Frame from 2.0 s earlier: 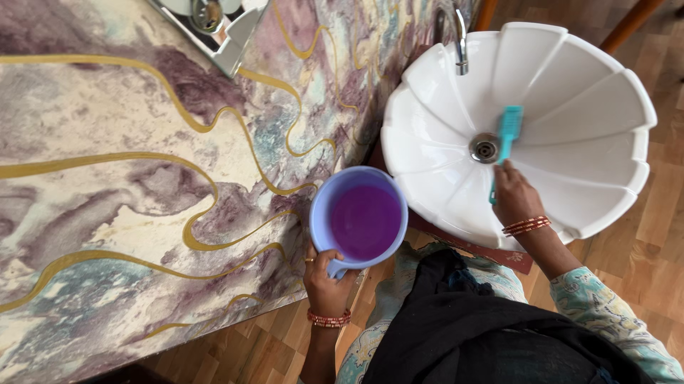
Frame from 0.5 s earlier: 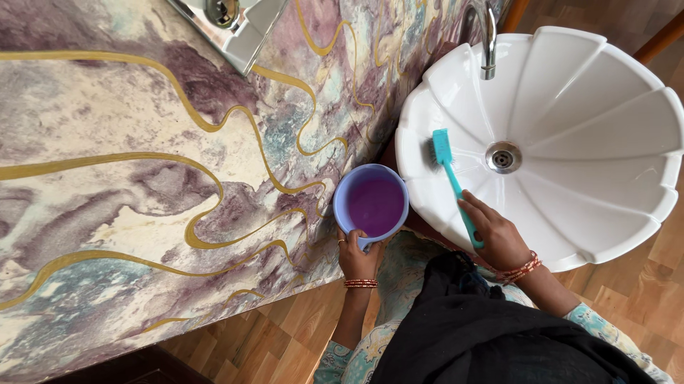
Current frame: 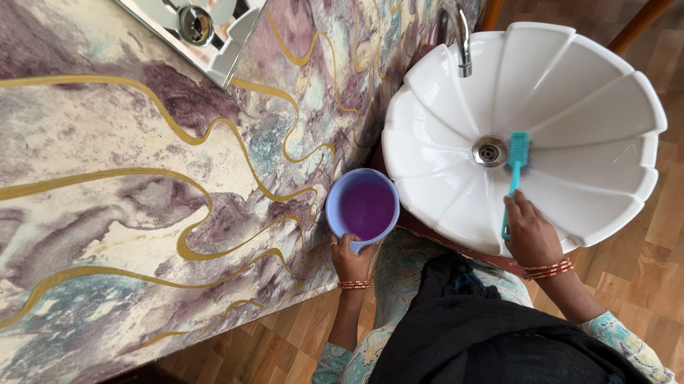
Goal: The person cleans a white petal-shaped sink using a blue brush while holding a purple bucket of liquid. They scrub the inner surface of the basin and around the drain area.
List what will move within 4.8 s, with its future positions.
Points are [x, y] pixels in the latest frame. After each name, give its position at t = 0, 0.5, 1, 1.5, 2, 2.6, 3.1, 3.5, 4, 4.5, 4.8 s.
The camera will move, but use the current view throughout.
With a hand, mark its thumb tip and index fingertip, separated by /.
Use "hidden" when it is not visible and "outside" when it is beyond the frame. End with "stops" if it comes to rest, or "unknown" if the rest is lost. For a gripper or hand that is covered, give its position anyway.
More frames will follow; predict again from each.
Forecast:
lavender plastic mug: [363, 206] [357, 238] [431, 194] [518, 145] [540, 134] [479, 133] [454, 133] [440, 124] [448, 128] [445, 133] [439, 132]
turquoise scrub brush: [514, 181] [505, 215] [540, 251] [555, 248] [570, 237] [491, 202] [524, 169] [533, 171] [554, 113] [516, 96] [517, 114]
left hand: [373, 242]/[356, 238] [359, 284]/[339, 274] [416, 248]/[392, 223] [490, 195]/[471, 170] [525, 191]/[495, 170] [470, 188]/[441, 175] [443, 181]/[418, 165] [428, 170]/[405, 153] [440, 172]/[415, 157] [440, 175]/[415, 163] [435, 176]/[411, 164]
right hand: [509, 225]/[507, 195] [525, 254]/[509, 225] [564, 293]/[542, 258] [581, 280]/[558, 254] [604, 266]/[567, 236] [512, 221]/[497, 204] [546, 202]/[529, 180] [562, 208]/[543, 183] [568, 163]/[554, 139] [541, 136]/[528, 116] [540, 151]/[523, 129]

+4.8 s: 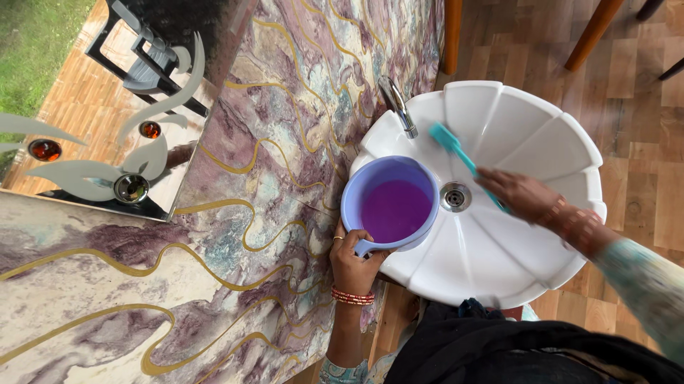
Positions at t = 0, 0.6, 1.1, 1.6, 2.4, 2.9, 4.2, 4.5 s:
lavender plastic mug: [390, 204] [384, 217] [382, 221] [382, 227] [385, 224] [397, 218] [407, 216] [411, 217]
turquoise scrub brush: [468, 163] [441, 151] [438, 149] [468, 119] [467, 127] [492, 125] [582, 230] [574, 202]
left hand: [394, 246]/[370, 237] [387, 257]/[361, 250] [384, 263]/[359, 254] [384, 269]/[359, 261] [386, 266]/[363, 255] [394, 257]/[371, 246] [399, 256]/[379, 241] [405, 256]/[385, 242]
right hand: [498, 194]/[477, 177] [465, 186]/[449, 166] [463, 185]/[446, 162] [483, 165]/[473, 139] [470, 168]/[463, 145] [484, 163]/[484, 143] [552, 270]/[568, 242] [548, 240]/[559, 216]

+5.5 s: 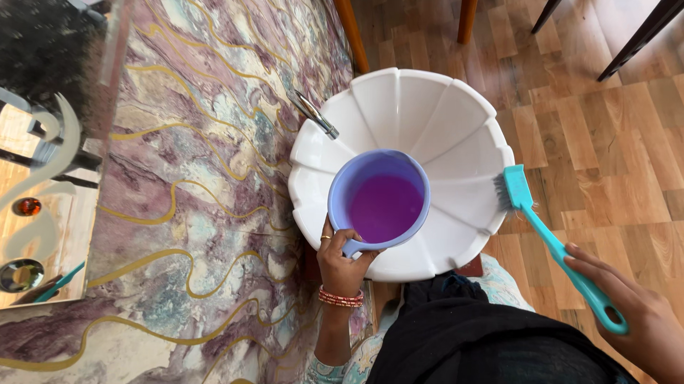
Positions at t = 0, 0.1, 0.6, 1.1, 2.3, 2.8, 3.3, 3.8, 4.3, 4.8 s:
lavender plastic mug: [379, 199] [385, 200] [406, 218] [409, 243] [346, 273] [339, 266] [324, 256] [314, 237] [304, 223] [302, 205]
turquoise scrub brush: [552, 241] [552, 234] [572, 231] [541, 310] [453, 275] [409, 261] [394, 238] [412, 193] [397, 196] [383, 193]
left hand: [385, 244]/[358, 236] [390, 246]/[364, 237] [418, 264]/[391, 259] [416, 293]/[391, 286] [357, 312]/[331, 309] [357, 300]/[328, 301] [341, 293]/[315, 295] [324, 276]/[299, 274] [314, 262]/[289, 259] [312, 244]/[288, 240]
right hand: [586, 296]/[565, 252] [589, 290]/[566, 248] [638, 299]/[595, 264] [619, 367]/[568, 324] [476, 305]/[456, 282] [447, 272]/[423, 259] [426, 253]/[404, 240] [420, 229]/[407, 213] [409, 230]/[396, 210] [397, 224]/[383, 207]

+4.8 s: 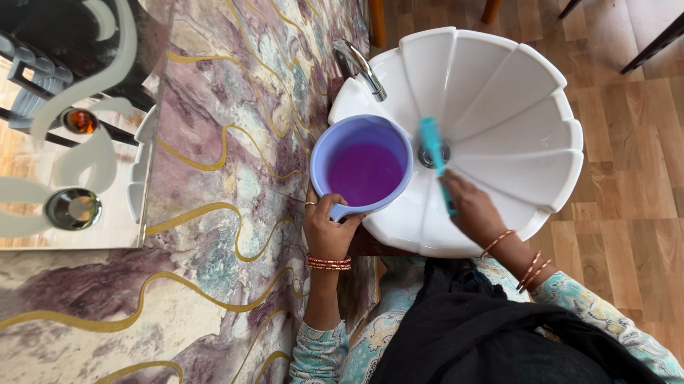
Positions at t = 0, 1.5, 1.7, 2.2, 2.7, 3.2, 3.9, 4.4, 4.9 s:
lavender plastic mug: [361, 164] [386, 172] [394, 176] [401, 175] [391, 175] [369, 187] [369, 173] [389, 163] [429, 158]
turquoise scrub brush: [439, 164] [509, 222] [460, 179] [462, 186] [466, 181] [464, 162] [471, 157] [520, 146] [466, 186]
left hand: [366, 209]/[342, 202] [387, 216]/[362, 207] [392, 221]/[370, 208] [399, 219]/[378, 207] [389, 222]/[367, 212] [376, 234]/[347, 227] [373, 220]/[347, 210] [389, 210]/[362, 196] [423, 203]/[401, 186]
right hand: [451, 199]/[438, 179] [537, 236]/[509, 220] [482, 212]/[462, 192] [479, 211]/[459, 189] [487, 219]/[466, 196] [474, 197]/[461, 179] [483, 196]/[468, 176] [539, 174]/[532, 154] [504, 220]/[476, 192]

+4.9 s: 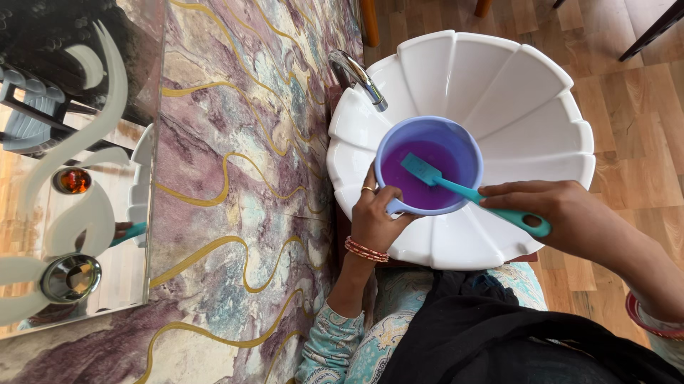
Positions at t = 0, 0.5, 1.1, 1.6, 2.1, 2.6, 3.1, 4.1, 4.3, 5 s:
lavender plastic mug: [429, 165] [439, 148] [406, 177] [402, 199] [398, 206] [402, 206] [406, 203] [400, 218] [397, 221] [379, 223]
turquoise scrub brush: [468, 193] [547, 142] [488, 116] [465, 80] [450, 125] [454, 119] [500, 92] [543, 144] [503, 178] [470, 187]
left hand: [425, 211]/[402, 195] [435, 195]/[414, 179] [419, 223]/[394, 220] [422, 239]/[391, 245] [418, 250]/[392, 253] [424, 249]/[395, 253] [425, 246]/[397, 249] [408, 263]/[379, 259] [404, 266]/[376, 259] [391, 269]/[363, 266]
right hand: [509, 226]/[479, 199] [621, 160]/[606, 155] [525, 147]/[502, 135] [506, 112]/[485, 100] [495, 135]/[462, 131] [499, 135]/[467, 127] [524, 133]/[506, 114] [542, 196]/[534, 173] [513, 213]/[502, 190] [506, 218]/[480, 199]

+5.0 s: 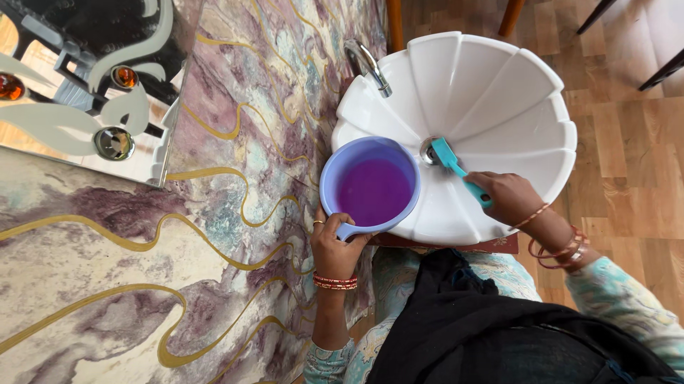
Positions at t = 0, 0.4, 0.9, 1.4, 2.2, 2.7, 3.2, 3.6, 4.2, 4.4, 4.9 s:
lavender plastic mug: [370, 186] [366, 186] [357, 185] [354, 189] [359, 194] [349, 203] [348, 206] [342, 215] [342, 219] [347, 213] [373, 199]
turquoise scrub brush: [461, 173] [459, 151] [457, 193] [471, 179] [477, 185] [425, 214] [442, 171] [411, 173] [443, 162] [430, 179] [460, 125]
left hand: [375, 229]/[350, 222] [373, 230]/[348, 223] [367, 230]/[343, 224] [366, 233]/[342, 230] [369, 242]/[344, 233] [361, 251]/[336, 245] [359, 253]/[336, 246] [353, 261]/[331, 256] [354, 266]/[332, 261] [360, 259]/[334, 254] [381, 251]/[357, 240]
right hand: [490, 204]/[469, 185] [485, 177]/[465, 156] [493, 218]/[465, 196] [499, 208]/[477, 184] [501, 217]/[481, 187] [465, 237]/[445, 212] [458, 204]/[444, 184] [429, 196]/[413, 175] [456, 195]/[446, 171] [453, 206]/[435, 186] [489, 153]/[469, 139]

